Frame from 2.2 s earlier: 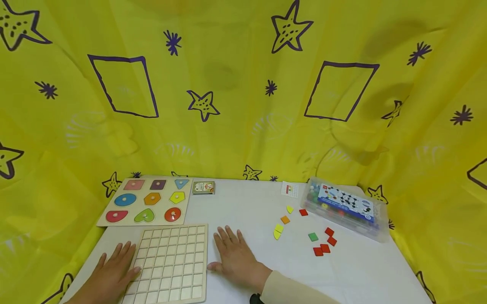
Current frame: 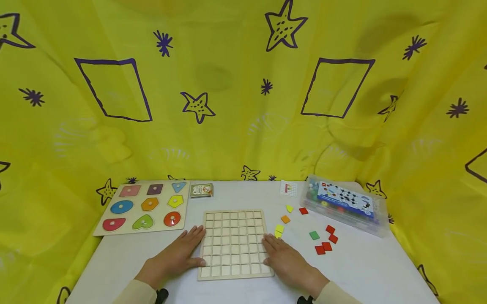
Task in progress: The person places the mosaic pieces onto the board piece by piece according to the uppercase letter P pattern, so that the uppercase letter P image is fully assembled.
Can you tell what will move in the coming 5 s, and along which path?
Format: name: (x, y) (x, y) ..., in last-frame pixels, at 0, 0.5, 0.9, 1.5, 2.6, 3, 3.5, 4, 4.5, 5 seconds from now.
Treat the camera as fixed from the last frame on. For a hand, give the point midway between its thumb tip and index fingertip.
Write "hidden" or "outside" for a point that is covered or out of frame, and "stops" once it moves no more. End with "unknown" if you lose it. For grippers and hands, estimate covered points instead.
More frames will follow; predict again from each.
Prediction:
yellow square mosaic tile: (278, 234) (278, 234) (278, 234) (278, 234) (278, 234) (278, 234) (277, 235) (279, 229) (277, 219) (266, 209)
yellow square mosaic tile: (279, 229) (279, 229) (279, 229) hidden hidden (289, 224) hidden hidden hidden hidden

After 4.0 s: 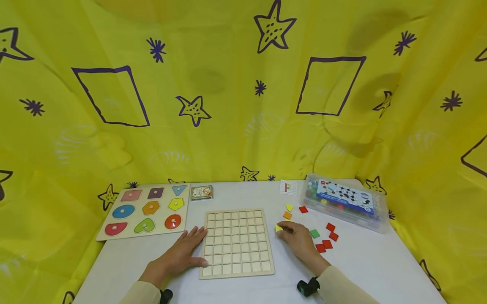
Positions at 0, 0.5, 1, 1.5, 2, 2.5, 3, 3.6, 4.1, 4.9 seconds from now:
yellow square mosaic tile: (278, 228) (276, 218) (264, 209) (250, 210) (245, 215) (243, 219) stops
right hand: (281, 230) (280, 218) (268, 209) (253, 210) (249, 215) (247, 219) (247, 222) (245, 221) (249, 219) (293, 212)

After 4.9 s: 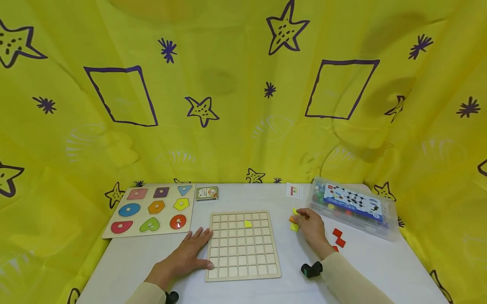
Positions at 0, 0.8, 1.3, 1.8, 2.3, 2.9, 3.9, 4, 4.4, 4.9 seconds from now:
orange square mosaic tile: (292, 219) (290, 220) (288, 221) (288, 222) (288, 221) (287, 222) (276, 212) (273, 212) (260, 210) (249, 214)
right hand: (299, 215) (293, 221) (293, 223) (293, 223) (293, 220) (292, 223) (281, 213) (279, 213) (265, 212) (255, 215)

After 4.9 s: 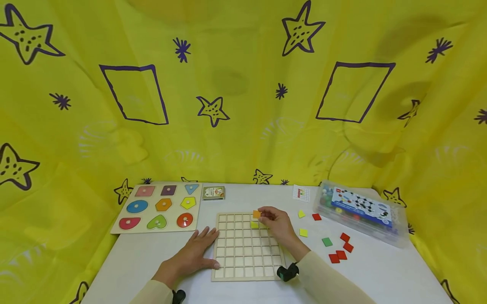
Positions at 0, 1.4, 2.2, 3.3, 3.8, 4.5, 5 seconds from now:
orange square mosaic tile: (256, 215) (249, 222) stops
right hand: (262, 216) (253, 222) (252, 226) (251, 225) (252, 224) (263, 217) (294, 221)

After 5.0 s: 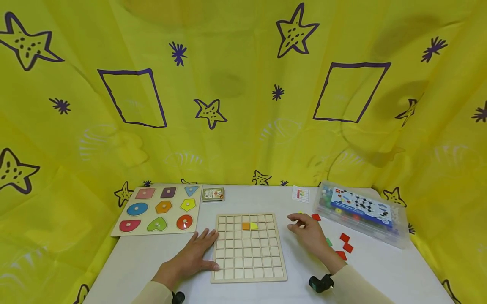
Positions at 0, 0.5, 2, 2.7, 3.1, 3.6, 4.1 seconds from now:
red square mosaic tile: (342, 255) (342, 255) (341, 254) (337, 244) (328, 236) (312, 229) (293, 221)
right hand: (293, 222) (335, 234) (345, 257) (342, 246) (333, 237) (319, 230) (300, 222)

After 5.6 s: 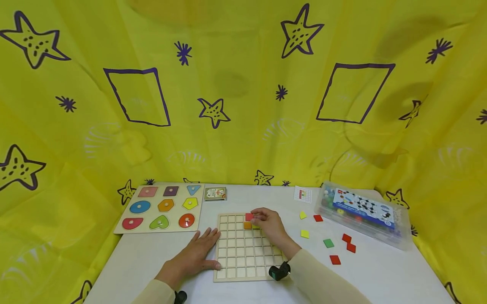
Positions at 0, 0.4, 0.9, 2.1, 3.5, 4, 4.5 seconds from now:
red square mosaic tile: (249, 217) (245, 218) (243, 218) (239, 225) stops
right hand: (254, 217) (249, 218) (247, 219) (244, 227) (245, 221) (244, 220) (257, 220)

